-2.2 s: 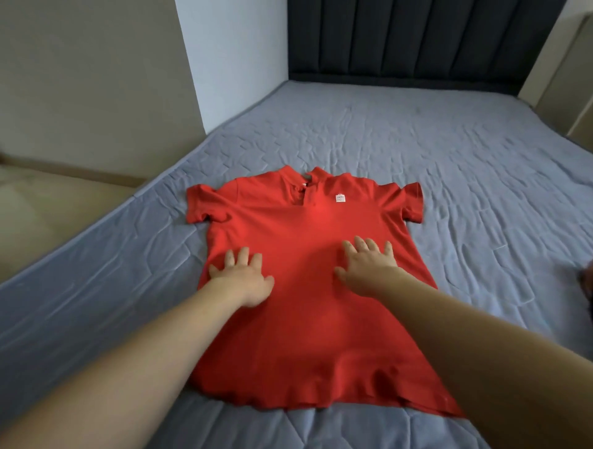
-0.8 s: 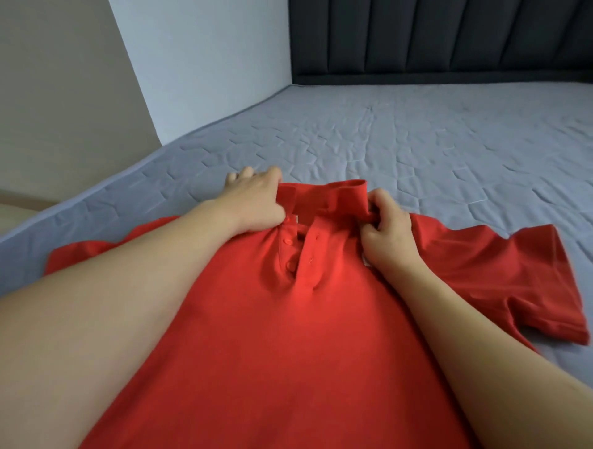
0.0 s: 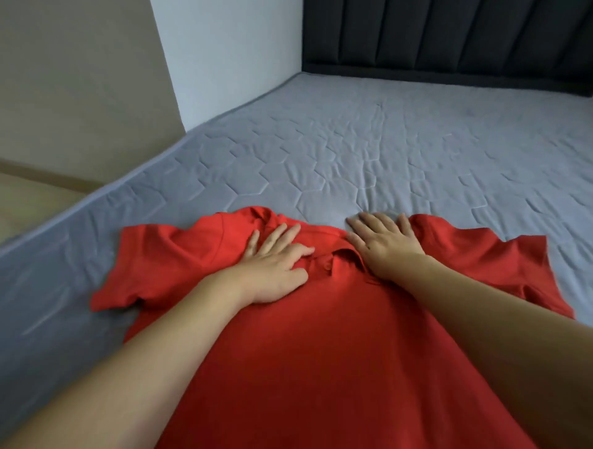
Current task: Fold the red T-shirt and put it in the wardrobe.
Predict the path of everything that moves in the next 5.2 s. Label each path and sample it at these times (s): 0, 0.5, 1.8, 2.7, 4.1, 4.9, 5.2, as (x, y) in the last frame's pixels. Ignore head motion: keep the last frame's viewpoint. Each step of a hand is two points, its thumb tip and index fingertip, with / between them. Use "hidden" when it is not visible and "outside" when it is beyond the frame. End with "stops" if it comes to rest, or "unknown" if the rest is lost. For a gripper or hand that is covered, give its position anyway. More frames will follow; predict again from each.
red polo T-shirt: (324, 361) (320, 387) (320, 390) (321, 387) (405, 412) outside outside
left hand: (299, 274)/(315, 249) (147, 273)/(144, 289) (232, 251)/(233, 248) (284, 286)/(271, 241) (420, 235)/(399, 226) outside/(429, 388) outside
right hand: (352, 239)/(347, 221) (276, 250)/(297, 219) (296, 255)/(302, 223) (329, 244)/(330, 219) outside outside/(567, 385) outside

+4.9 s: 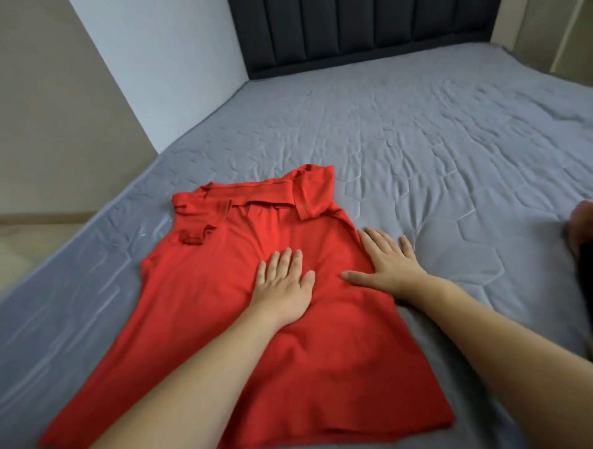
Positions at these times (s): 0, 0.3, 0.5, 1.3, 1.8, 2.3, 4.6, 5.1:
red polo T-shirt: (269, 310) (269, 310) (240, 309) (229, 280) (251, 257) (267, 224) (311, 252) (289, 259)
left hand: (309, 271)/(296, 248) (285, 375)/(291, 319) outside/(257, 386) (64, 327)/(79, 308) (117, 232)/(110, 230) (138, 178)/(141, 182) (376, 334)/(372, 323) (241, 259)/(244, 260)
right hand: (341, 271)/(359, 228) (349, 346)/(334, 326) outside/(319, 388) (367, 313)/(366, 291) (349, 200)/(358, 202) (342, 146)/(354, 149) (443, 179)/(417, 203) (352, 168)/(350, 183)

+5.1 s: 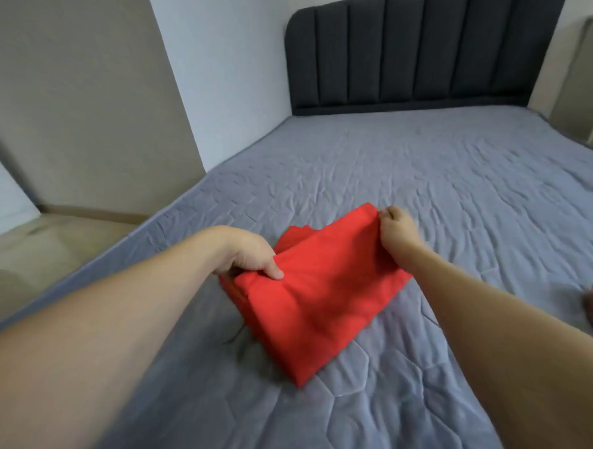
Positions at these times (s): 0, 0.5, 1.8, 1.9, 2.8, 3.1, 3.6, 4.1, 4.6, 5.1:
red polo T-shirt: (317, 287) (289, 289) hidden hidden hidden hidden outside outside outside outside
left hand: (279, 280)/(280, 282) (241, 262)/(230, 275) unknown
right hand: (384, 214)/(381, 227) (316, 223)/(323, 231) unknown

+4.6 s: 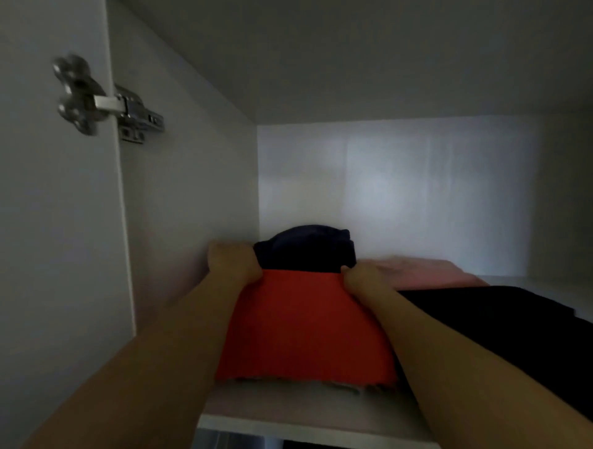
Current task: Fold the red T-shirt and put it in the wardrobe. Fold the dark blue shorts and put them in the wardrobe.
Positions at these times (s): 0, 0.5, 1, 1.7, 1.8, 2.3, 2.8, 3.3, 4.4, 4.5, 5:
red polo T-shirt: (304, 326) (303, 335) (304, 331) (345, 374) (345, 374) hidden hidden hidden hidden hidden hidden
left hand: (253, 262)/(247, 260) (253, 291)/(242, 277) (255, 291)/(245, 279) (521, 292)/(511, 268) outside unknown
right hand: (348, 264)/(349, 273) (348, 291)/(351, 294) (348, 285)/(350, 288) outside outside unknown

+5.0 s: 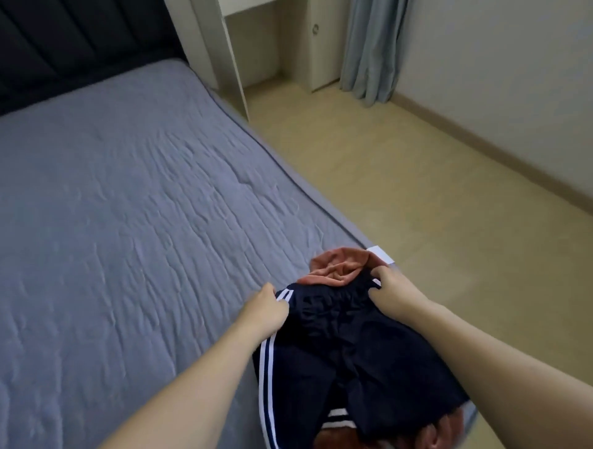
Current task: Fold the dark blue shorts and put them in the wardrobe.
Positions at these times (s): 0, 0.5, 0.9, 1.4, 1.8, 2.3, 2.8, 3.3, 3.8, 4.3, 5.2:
dark blue pants with white side stripes: (350, 361) (349, 363) (343, 356) hidden hidden hidden hidden hidden hidden hidden (189, 360)
left hand: (280, 302)/(276, 300) (302, 297)/(292, 299) (259, 321)/(254, 318) unknown
right hand: (373, 290)/(366, 285) (363, 287)/(373, 271) (349, 277)/(351, 268) unknown

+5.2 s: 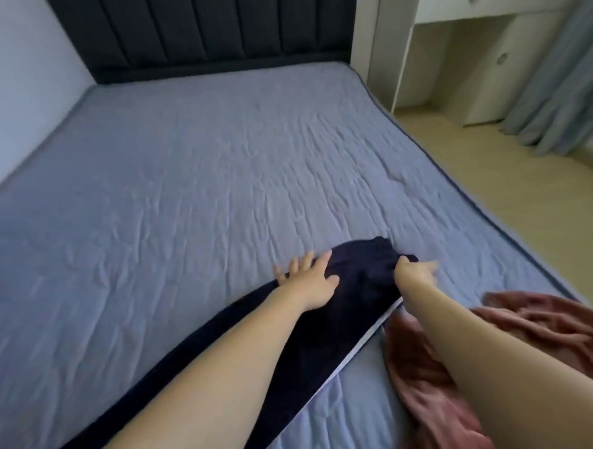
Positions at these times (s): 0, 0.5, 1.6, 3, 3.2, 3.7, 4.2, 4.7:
dark blue pants with white side stripes: (296, 352) (226, 356) outside outside outside (214, 410) (348, 299) (305, 309)
left hand: (333, 274)/(324, 249) (303, 309)/(287, 280) outside outside outside (112, 316)/(120, 308) (366, 218)/(364, 209) (312, 257)/(289, 254)
right hand: (404, 253)/(432, 263) (385, 294)/(411, 270) outside outside outside (208, 411)/(197, 410) (426, 271)/(429, 267) (411, 285)/(414, 261)

